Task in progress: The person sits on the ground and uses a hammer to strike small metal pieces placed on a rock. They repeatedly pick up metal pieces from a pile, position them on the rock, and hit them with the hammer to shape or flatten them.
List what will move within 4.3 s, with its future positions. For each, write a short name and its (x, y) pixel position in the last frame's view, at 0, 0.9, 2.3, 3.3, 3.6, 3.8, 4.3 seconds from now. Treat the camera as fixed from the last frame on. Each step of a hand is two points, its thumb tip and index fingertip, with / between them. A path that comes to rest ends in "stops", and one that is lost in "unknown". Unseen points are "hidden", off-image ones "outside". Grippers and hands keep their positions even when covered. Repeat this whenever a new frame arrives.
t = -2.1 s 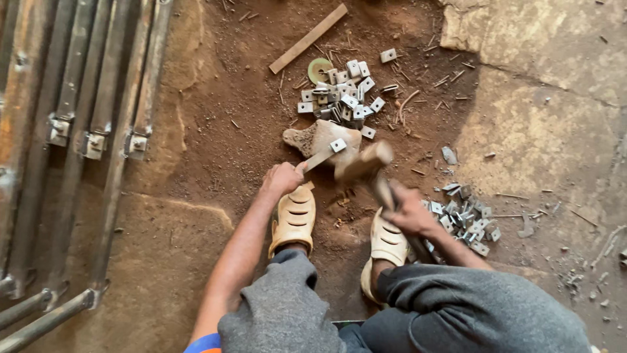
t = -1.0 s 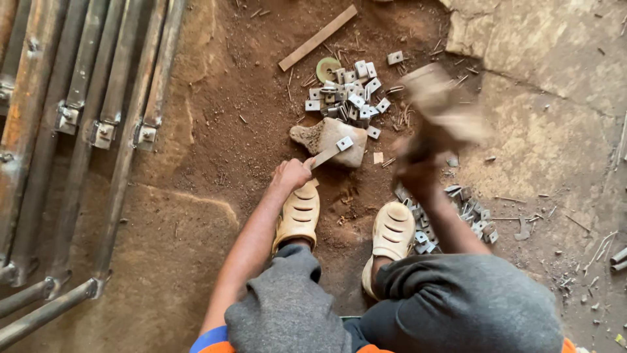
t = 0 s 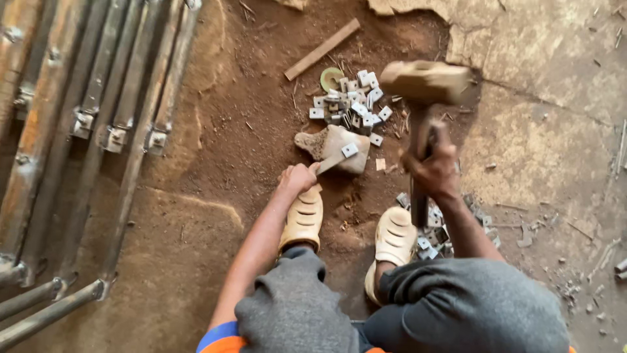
steel-handled hammer: (422, 108) (358, 222) (361, 223) (361, 223) (361, 223) (358, 220) (361, 208)
flat metal bar: (330, 163) (335, 146) (307, 168) (323, 167) (324, 165) (328, 164) (323, 159)
small folded metal bracket: (350, 150) (360, 128) hidden hidden hidden hidden hidden
small folded metal bracket: hidden hidden (368, 164) (344, 155) (344, 154) (347, 153) (344, 148)
left hand: (318, 163)/(305, 172) (318, 163)/(310, 166) (292, 187)/(286, 191) (311, 170)/(298, 185) (314, 168)/(298, 179) (316, 167)/(300, 177) (312, 162)/(297, 172)
right hand: (404, 153)/(421, 133) (367, 228)/(370, 223) (367, 170)/(367, 160) (348, 157)/(345, 150) (360, 165)/(357, 155) (366, 223)/(372, 220) (367, 233)/(363, 225)

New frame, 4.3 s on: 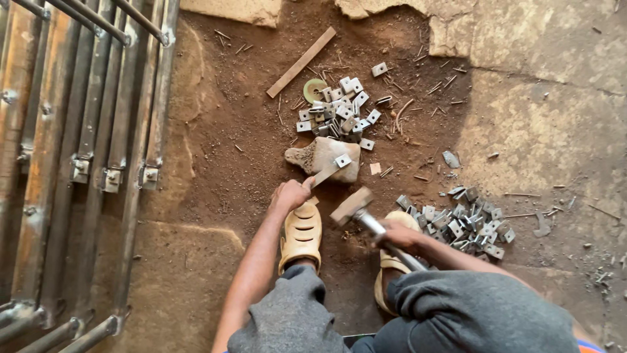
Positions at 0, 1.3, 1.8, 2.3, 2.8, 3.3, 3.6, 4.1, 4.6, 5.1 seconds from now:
steel-handled hammer: (364, 219) (412, 149) (456, 124) (405, 124) (378, 153) (377, 169) (368, 221) (369, 237) stops
left hand: (313, 178)/(300, 189) (320, 176)/(306, 185) (322, 176)/(313, 191) (323, 178)/(314, 192) (326, 176)/(313, 187) (326, 174)/(313, 184) (326, 182)/(319, 190) (314, 195)/(310, 189) stops
right hand: (375, 243)/(371, 235) (394, 167)/(396, 159) (410, 156)/(425, 140) (399, 166)/(415, 141) (390, 181)/(393, 155) (387, 193)/(389, 167) (383, 246)/(378, 224) (382, 231)/(384, 223) (432, 221)/(439, 214) (433, 223)/(437, 209)

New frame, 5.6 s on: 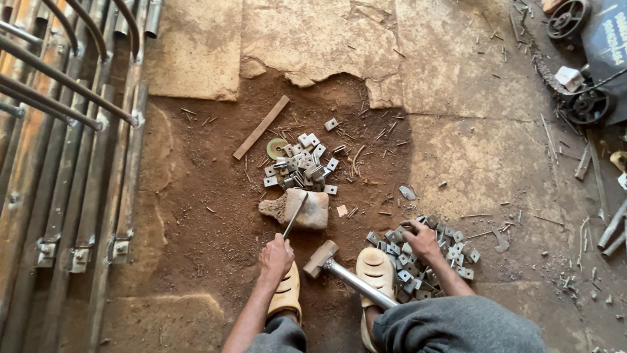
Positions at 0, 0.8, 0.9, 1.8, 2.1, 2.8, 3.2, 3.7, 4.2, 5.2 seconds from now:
steel-handled hammer: (342, 273) (342, 273) (342, 273) (342, 273) (342, 273) (342, 273) (342, 273) (342, 273) (342, 273) (395, 162)
flat metal bar: (295, 216) (300, 228) (300, 228) (296, 228) (296, 225) (299, 231) (297, 234) (293, 234) (289, 230) (294, 227)
small folded metal bracket: (408, 227) (382, 235) (382, 237) (370, 236) (371, 234) (355, 214) (320, 209) (307, 217) (303, 213) (306, 210)
left hand: (288, 240)/(282, 243) (294, 247)/(286, 253) (294, 248)/(286, 254) (290, 247)/(282, 253) (290, 245)/(281, 250) (282, 254)/(281, 255) (280, 251)/(276, 262) (280, 245)/(276, 259) (278, 236)/(271, 251) (283, 235)/(276, 249)
right hand: (405, 233)/(402, 225) (377, 243)/(377, 234) (375, 244)/(378, 236) (371, 242)/(367, 230) (373, 244)/(368, 231) (354, 222)/(351, 213) (325, 210)/(318, 204) (310, 221)/(303, 214) (325, 227)/(321, 219) (369, 208)/(370, 197)

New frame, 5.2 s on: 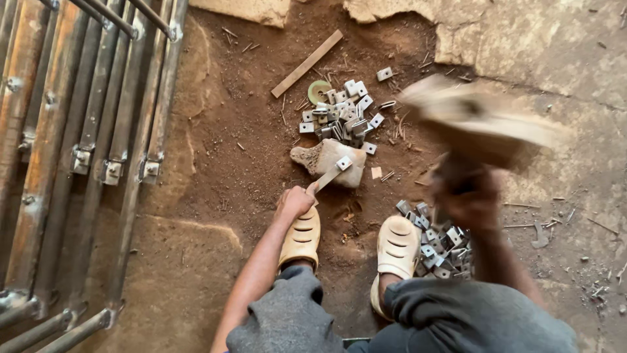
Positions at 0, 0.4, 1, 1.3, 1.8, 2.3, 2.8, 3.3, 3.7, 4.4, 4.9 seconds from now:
steel-handled hammer: (475, 137) (367, 167) (401, 151) (395, 135) (377, 157) (377, 164) (425, 144) (368, 219) (363, 229) (368, 232) (368, 232)
flat metal bar: (327, 176) (329, 176) (330, 179) (330, 176) (330, 174) (330, 176) (329, 177) (332, 179) (333, 159) (331, 161) (325, 117)
small folded metal bracket: (344, 163) (341, 164) (345, 163) (346, 163) (344, 164) (344, 165) (341, 164) (344, 166) (351, 151) (351, 151) hidden
left hand: (315, 183)/(305, 194) (317, 182)/(307, 195) (319, 183)/(313, 198) (320, 180)/(311, 193) (320, 177)/(311, 191) (320, 181)/(314, 198) (318, 182)/(312, 199) (321, 183)/(315, 199) (319, 178)/(314, 184) (313, 177)/(307, 183) (309, 127)/(309, 129)
right hand: (423, 180)/(428, 168) (377, 194)/(379, 175) (386, 176)/(394, 160) (396, 176)/(403, 149) (385, 186)/(385, 163) (379, 185)/(384, 170) (393, 172)/(407, 164) (378, 247)/(377, 227) (372, 241)/(383, 236) (400, 225)/(408, 219) (405, 224)/(412, 215)

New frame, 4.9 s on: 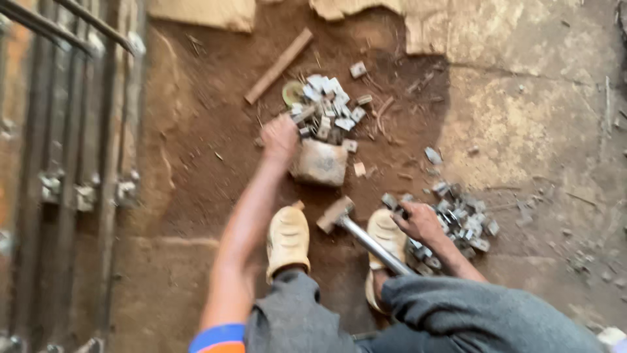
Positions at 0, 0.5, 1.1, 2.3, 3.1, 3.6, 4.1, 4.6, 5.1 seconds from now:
steel-handled hammer: (355, 230) (355, 230) (355, 230) (355, 230) (355, 230) (355, 230) (352, 221) (440, 120) (360, 147)
flat metal bar: (306, 115) (309, 112) (308, 188) (299, 191) (310, 172) stops
left hand: (290, 126)/(290, 128) (290, 117)/(288, 126) (288, 202)/(281, 209) (284, 210)/(282, 215) (295, 176)/(286, 189) (299, 175)/(283, 187) stops
right hand: (392, 216)/(398, 207) (403, 215)/(411, 209) (417, 215)/(426, 204) (334, 163)/(337, 160) (332, 163)/(327, 158) (342, 164)/(334, 152) (357, 238)/(358, 240) (414, 173)/(416, 169) (361, 178)/(367, 161)

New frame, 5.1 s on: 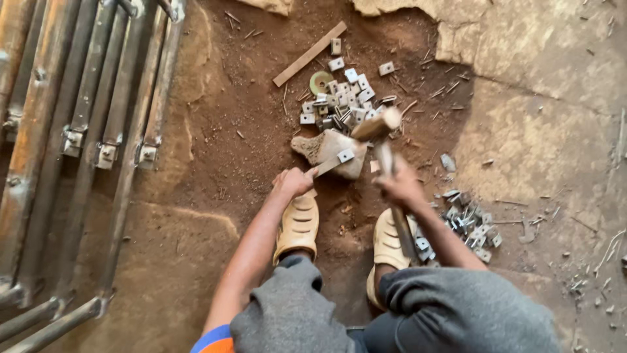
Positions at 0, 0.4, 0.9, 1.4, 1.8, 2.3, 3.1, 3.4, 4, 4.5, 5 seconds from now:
steel-handled hammer: (383, 145) (475, 123) (491, 93) (409, 121) (373, 155) (418, 143) (360, 221) stops
flat metal bar: (327, 166) (329, 163) (332, 161) (331, 165) (330, 159) (331, 160) (331, 142) (329, 147) (321, 155) (312, 159) (317, 166)
small folded metal bracket: (346, 155) (349, 153) (351, 151) (349, 155) (350, 153) (350, 151) (348, 116) hidden hidden hidden hidden
small folded metal bracket: hidden hidden hidden hidden hidden hidden hidden hidden (442, 205) (386, 161) (345, 147)
left hand: (317, 166)/(300, 174) (319, 167)/(302, 176) (321, 163)/(302, 171) (319, 164)/(301, 172) (320, 164)/(302, 173) (321, 163)/(303, 171) (318, 169)/(312, 166) (314, 173)/(306, 173) (305, 178)/(300, 181) (300, 183)/(295, 184) (299, 181)/(292, 194)
right hand: (378, 176)/(386, 159) (411, 153)/(430, 136) (430, 145)/(449, 132) (400, 165)/(412, 138) (380, 177)/(386, 158) (395, 163)/(394, 169) (375, 221)/(379, 214) (419, 215)/(427, 201) (435, 210)/(440, 201) (380, 167)/(388, 141) (352, 151)/(345, 130)

